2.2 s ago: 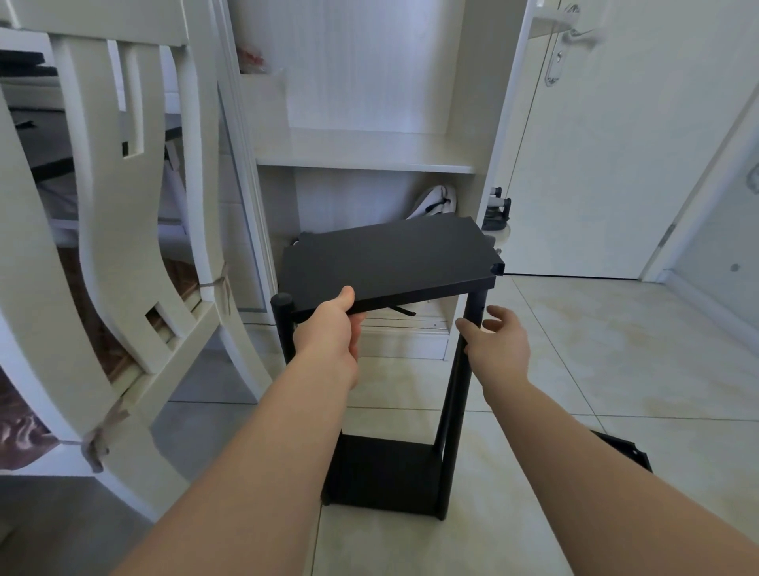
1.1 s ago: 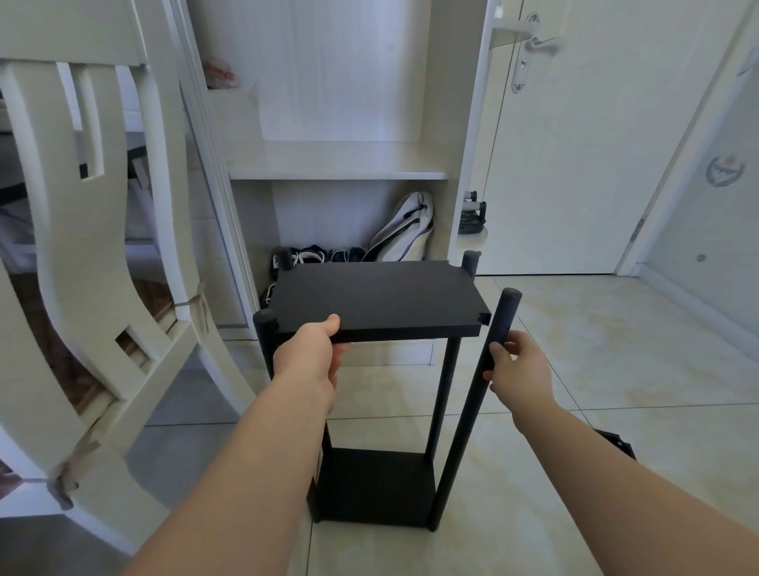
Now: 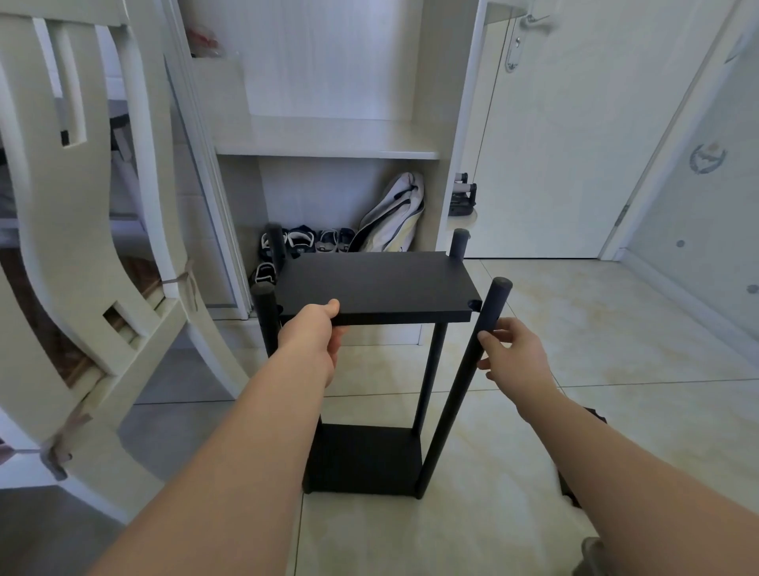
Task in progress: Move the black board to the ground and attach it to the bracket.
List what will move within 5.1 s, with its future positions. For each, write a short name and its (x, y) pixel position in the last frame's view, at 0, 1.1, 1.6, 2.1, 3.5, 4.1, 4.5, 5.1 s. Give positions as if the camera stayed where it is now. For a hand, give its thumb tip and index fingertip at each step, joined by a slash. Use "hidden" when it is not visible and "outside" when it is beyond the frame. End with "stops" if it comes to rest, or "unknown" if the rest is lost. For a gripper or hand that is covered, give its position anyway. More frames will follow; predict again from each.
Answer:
black shelf board: (377, 285) (371, 315) (369, 363) (369, 382) (388, 362) (423, 402) (423, 409) (417, 413)
black four-pole bracket frame: (374, 380) (374, 376) (374, 376) (374, 376) (393, 384) (410, 391) (413, 414) (400, 431)
left hand: (338, 307)/(336, 319) (342, 336)/(325, 355) (339, 387)/(327, 411) (337, 400)/(328, 429) (340, 328)/(337, 326) (418, 352)/(412, 331) (446, 390)/(432, 367) (425, 412)/(421, 419)
right hand: (486, 329)/(485, 322) (416, 338)/(415, 345) (404, 395)/(404, 399) (401, 407)/(402, 412) (431, 339)/(427, 328) (487, 355)/(478, 330) (501, 376)/(494, 362) (499, 433)/(497, 420)

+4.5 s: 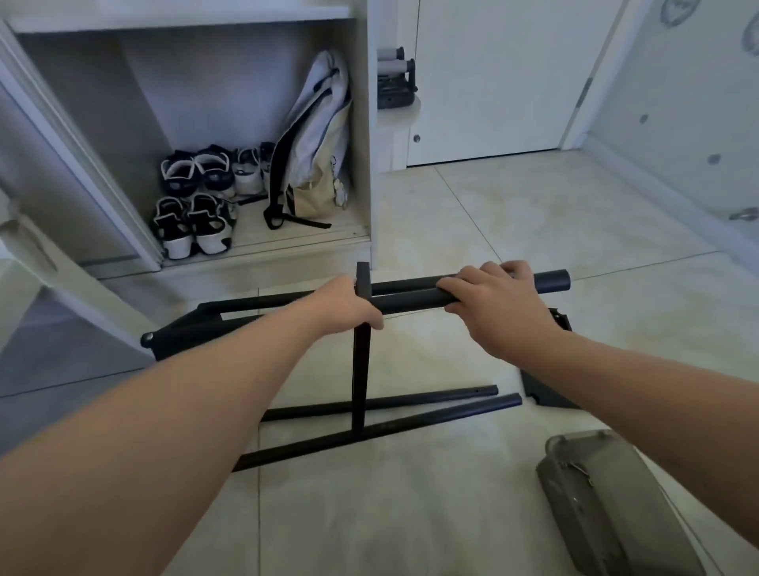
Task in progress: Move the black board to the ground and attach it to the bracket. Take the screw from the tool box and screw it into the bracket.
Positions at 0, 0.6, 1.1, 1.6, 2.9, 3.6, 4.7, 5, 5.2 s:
black shelf board: (361, 350) (360, 353) (358, 360) (356, 369) (349, 368) (350, 367) (344, 369) stops
black four-pole bracket frame: (356, 354) (349, 373) (348, 376) (347, 396) (343, 388) (349, 393) (298, 377) stops
left hand: (384, 325)/(368, 298) (368, 350)/(364, 359) (364, 353)/(353, 363) (365, 370)/(355, 376) (359, 368)/(356, 371) (320, 313)/(327, 302) (521, 412)/(511, 374) (556, 434)/(542, 409) (571, 441)/(558, 426)
right hand: (447, 298)/(439, 282) (453, 360)/(450, 346) (435, 368)/(433, 353) (426, 381)/(416, 369) (424, 369)/(416, 367) (423, 371)/(415, 363) (593, 431)/(585, 382) (615, 474)/(611, 461) (593, 494)/(587, 483)

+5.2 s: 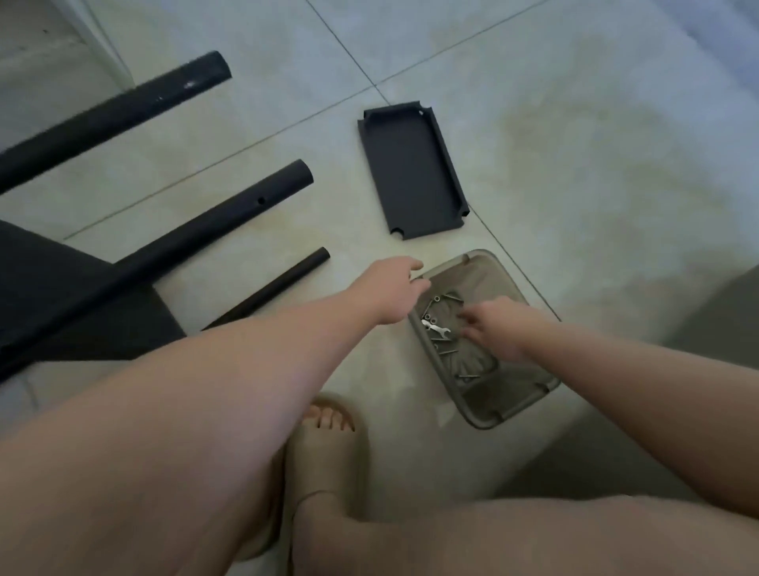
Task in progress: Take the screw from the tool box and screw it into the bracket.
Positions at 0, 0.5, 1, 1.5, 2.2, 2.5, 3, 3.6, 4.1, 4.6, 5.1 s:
black shelf board: (71, 303) (71, 303) (71, 303) (71, 303) (20, 327) (62, 294) (109, 272) (118, 270) (116, 266) (111, 261) (110, 261)
black four-pole bracket frame: (101, 285) (101, 285) (101, 285) (101, 285) (118, 279) (156, 276) (188, 284) (194, 287) (198, 285) stops
translucent gray tool box: (484, 342) (475, 305) (466, 297) (452, 327) stops
left hand: (426, 280)/(416, 263) (405, 317)/(402, 316) (398, 316)/(391, 313) (319, 352)/(310, 332) outside outside outside outside/(27, 337) (0, 305)/(33, 335) outside/(30, 333) outside/(32, 332)
right hand: (458, 328)/(456, 313) (446, 304)/(429, 283) (422, 293)/(414, 286) (422, 249)/(414, 247) outside outside outside (20, 347)/outside (27, 346)/outside (36, 338)/(6, 355) (34, 335)/(8, 351)

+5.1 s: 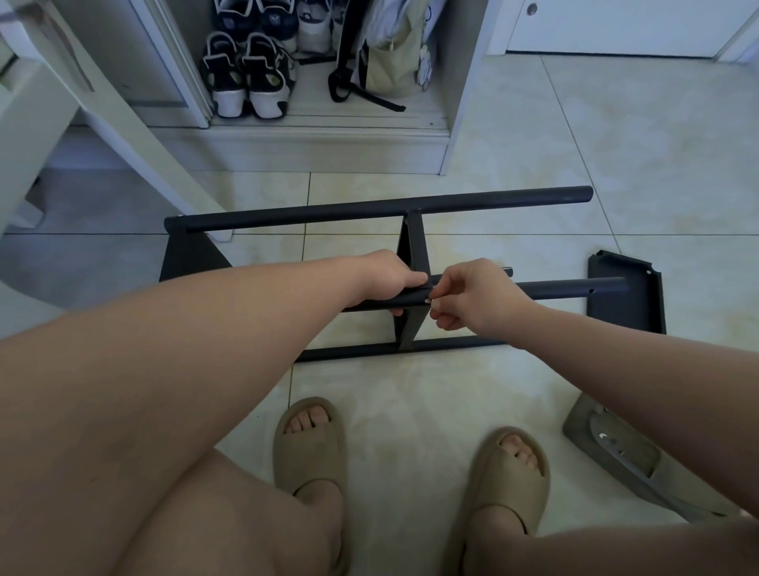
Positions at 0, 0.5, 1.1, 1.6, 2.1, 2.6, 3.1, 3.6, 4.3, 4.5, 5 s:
black shelf board: (413, 268) (413, 269) (414, 268) (410, 292) (412, 280) stops
black four-pole bracket frame: (391, 299) (391, 300) (392, 299) (395, 289) (390, 279) stops
translucent gray tool box: (640, 458) (640, 458) (640, 458) (640, 458) (640, 458) (664, 444) (662, 445) (660, 448) (647, 457) stops
left hand: (424, 273)/(412, 297) (425, 273)/(413, 297) (422, 275)/(412, 301) (425, 258)/(419, 248) (606, 378)/(593, 375) (599, 407)/(589, 407) (600, 409)/(596, 412) (602, 407)/(597, 410) (598, 398)/(582, 399) (584, 392)/(566, 395) (509, 260)/(523, 307)
right hand: (442, 304)/(439, 307) (440, 306)/(433, 311) (429, 299)/(440, 301) (481, 319)/(477, 291) (660, 415)/(647, 367) (612, 425)/(606, 407) (609, 419)/(606, 407) (628, 424)/(621, 414) (621, 420)/(626, 419) (642, 402)/(649, 404) (596, 290)/(581, 286)

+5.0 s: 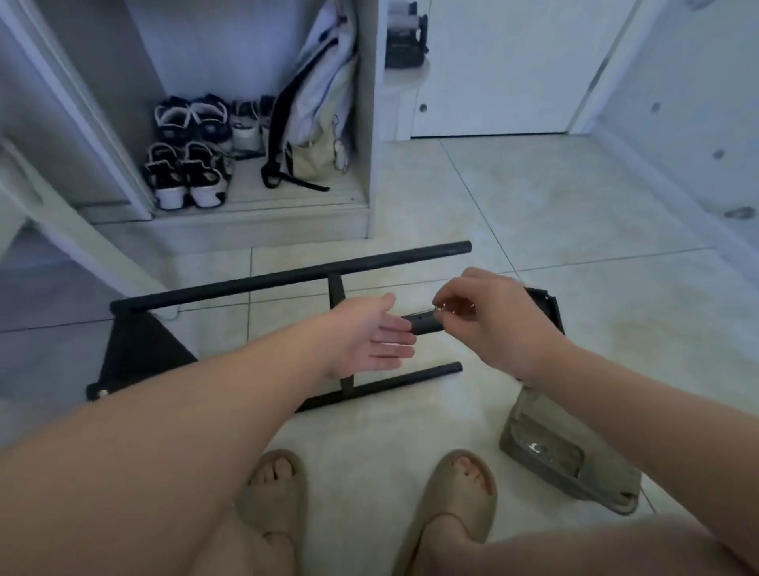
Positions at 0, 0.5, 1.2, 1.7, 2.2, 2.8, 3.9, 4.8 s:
black shelf board: (339, 303) (339, 303) (342, 324) (358, 350) (371, 370) stops
black four-pole bracket frame: (323, 330) (323, 330) (338, 352) (348, 364) (360, 376) (355, 376) (360, 379) (361, 380)
small silver nut: (441, 309) (282, 329) hidden hidden hidden (330, 378) (320, 396) hidden
left hand: (392, 298)/(410, 333) (286, 297)/(305, 314) (337, 310)/(323, 336) (353, 348)/(344, 375) (355, 386)/(353, 401) (319, 377)/(347, 380) (358, 399)/(361, 399) (353, 401)/(359, 401)
right hand: (444, 310)/(435, 308) (331, 302)/(319, 294) (340, 345)/(361, 342) (344, 392)/(374, 387) (352, 422)/(363, 321) stops

